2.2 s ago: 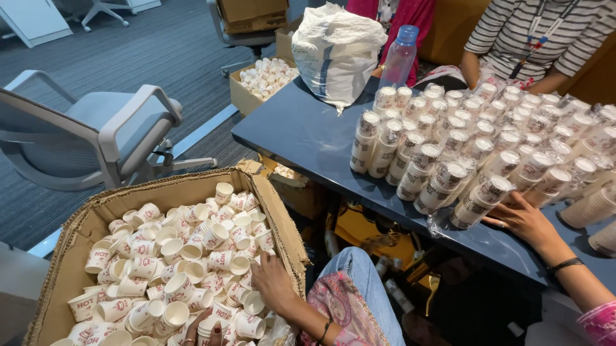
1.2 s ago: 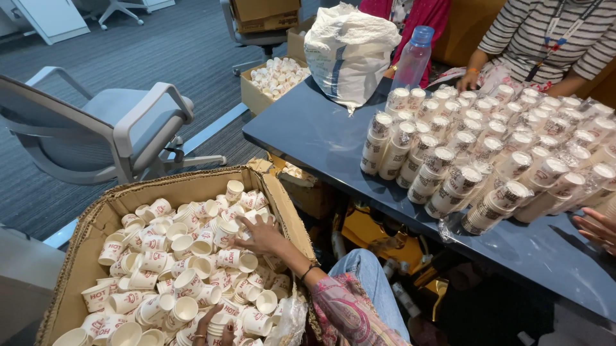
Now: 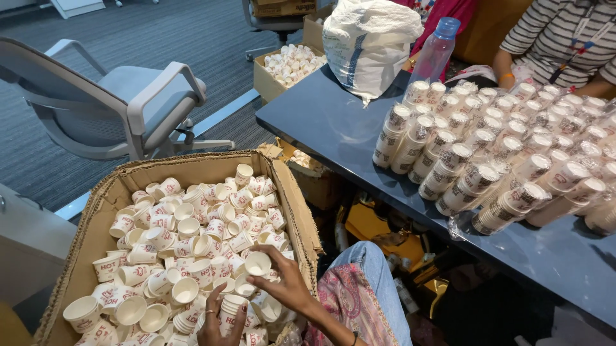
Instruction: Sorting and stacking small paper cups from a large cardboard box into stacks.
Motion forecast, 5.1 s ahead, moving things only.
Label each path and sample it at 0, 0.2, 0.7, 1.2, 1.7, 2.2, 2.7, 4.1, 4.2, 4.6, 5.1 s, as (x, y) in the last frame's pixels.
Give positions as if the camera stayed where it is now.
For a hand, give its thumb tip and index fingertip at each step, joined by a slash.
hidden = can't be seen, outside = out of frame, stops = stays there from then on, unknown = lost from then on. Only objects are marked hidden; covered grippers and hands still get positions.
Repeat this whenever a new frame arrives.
stack of nested paper cups: (232, 315) (230, 318) (224, 324) (221, 320) (224, 318) (221, 318) (223, 319) (225, 318) (224, 317) (227, 319) (214, 310)
small white paper cup: (257, 265) (233, 280) hidden hidden hidden hidden hidden hidden hidden hidden hidden
left hand: (241, 308)/(223, 285) (238, 310)/(212, 283) (230, 312)/(227, 296) (228, 307)/(226, 298) (226, 307)/(221, 288) (222, 303)/(220, 291) (227, 305)/(216, 291) (235, 305)/(223, 294) (236, 307)/(222, 292) (246, 311)/(229, 285) (232, 322)/(218, 308)
right hand: (246, 283)/(252, 250) (246, 291)/(241, 287) (241, 301)/(233, 301) (251, 298)/(246, 270) (233, 300)/(223, 284) (239, 287)/(239, 271) (257, 269)/(257, 263) (258, 310)/(254, 288) (243, 302)/(250, 280) (236, 310)/(226, 301) (247, 310)/(237, 293)

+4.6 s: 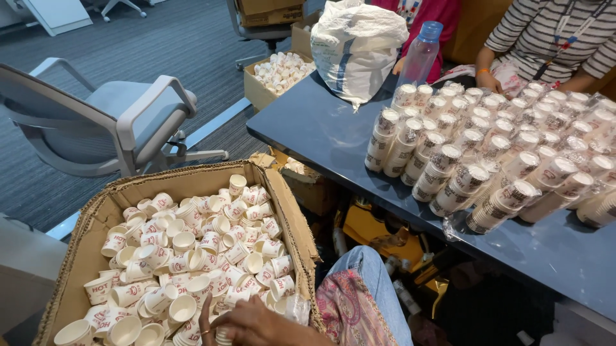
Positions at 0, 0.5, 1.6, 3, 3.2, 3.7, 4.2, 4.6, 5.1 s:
stack of nested paper cups: (224, 333) (210, 324) (237, 322) (232, 326) (231, 324) (231, 324) (230, 325) stops
small white paper cup: hidden hidden hidden hidden hidden hidden (263, 251) (231, 302) hidden
left hand: (244, 323)/(225, 297) (229, 335)/(214, 322) (256, 321)/(218, 289) (243, 323)/(226, 296) (242, 322)/(227, 296) (243, 325)/(220, 295) (240, 326)/(218, 301) (243, 328)/(214, 294) (235, 328)/(211, 302)
right hand: (232, 324)/(222, 315) (244, 323)/(233, 305) (238, 306)/(234, 282) (253, 300)/(247, 290) (283, 292)/(275, 287) (242, 316)/(244, 312) (274, 271)/(269, 267) (240, 316)/(243, 311) (242, 302)/(233, 294)

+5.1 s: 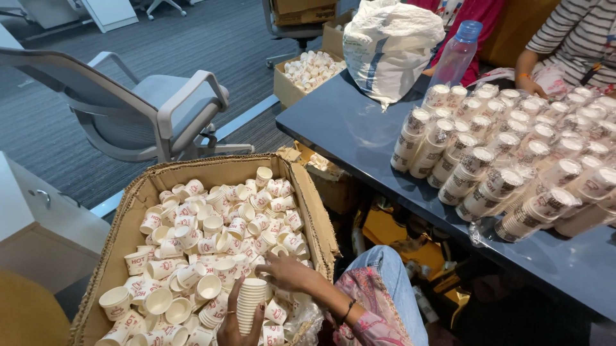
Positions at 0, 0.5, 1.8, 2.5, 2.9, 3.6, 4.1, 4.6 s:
stack of nested paper cups: (250, 305) (254, 303) (243, 299) (248, 300) (248, 301) (244, 301) (226, 301) (256, 300)
left hand: (257, 305)/(237, 277) (262, 304)/(244, 275) (250, 302)/(231, 274) (255, 302)/(236, 274) (255, 303)/(236, 275) (252, 306)/(230, 278) (236, 306)/(209, 284) (259, 303)/(239, 273)
right hand: (264, 282)/(256, 274) (267, 317)/(252, 281) (258, 267)/(258, 262) (266, 321)/(256, 303) (265, 308)/(268, 293) (257, 280)/(258, 282) (283, 296)/(277, 262) (263, 266)/(253, 265)

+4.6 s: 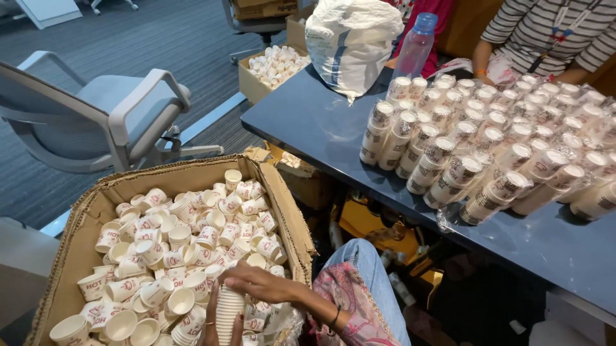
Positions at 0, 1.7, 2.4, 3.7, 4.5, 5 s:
stack of nested paper cups: (229, 313) (224, 313) (233, 282) (313, 267) (368, 272) (369, 288)
left hand: (233, 315)/(210, 287) (250, 338)/(217, 303) (180, 310)/(174, 292) outside outside outside
right hand: (233, 277)/(223, 277) (227, 278)/(215, 267) (237, 318)/(237, 271) (313, 302)/(313, 262) (346, 296)/(344, 268) (347, 307)/(343, 283)

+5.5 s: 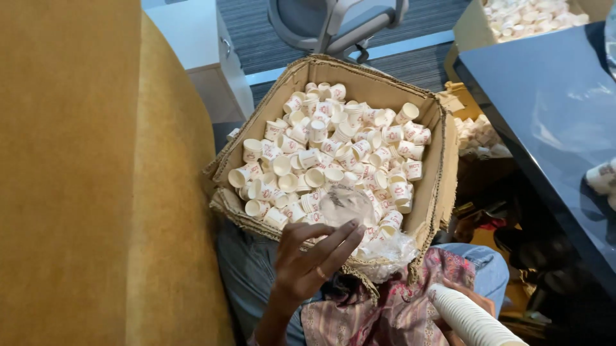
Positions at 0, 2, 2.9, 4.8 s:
stack of nested paper cups: hidden (390, 315) (377, 284) (524, 307)
clear printed plastic sleeve: (345, 210) (360, 245) (367, 253) (540, 305)
left hand: (343, 243)/(355, 227) (362, 273)/(355, 262) (358, 298)/(360, 290) unknown

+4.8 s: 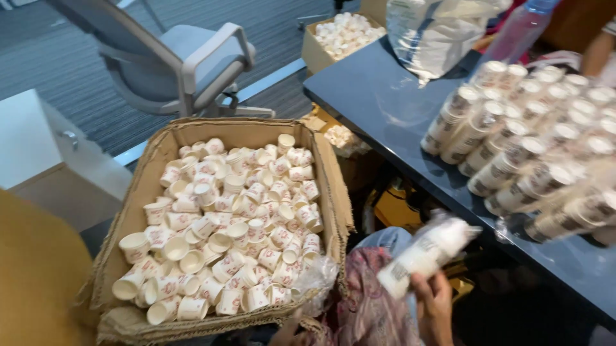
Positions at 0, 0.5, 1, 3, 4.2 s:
stack of nested paper cups: (424, 258) outside (579, 259) hidden hidden
clear printed plastic sleeve: (429, 252) outside (579, 259) hidden hidden
white sack with blue print: (441, 32) (441, 32) (441, 32) (396, 30) (376, 117)
bunch of clear plastic sleeves: hidden hidden hidden (402, 7) (364, 38)
right hand: (415, 280)/(413, 266) (565, 254)/outside (550, 278)/(597, 293) (361, 34)/(359, 35) (380, 44)/(380, 1)

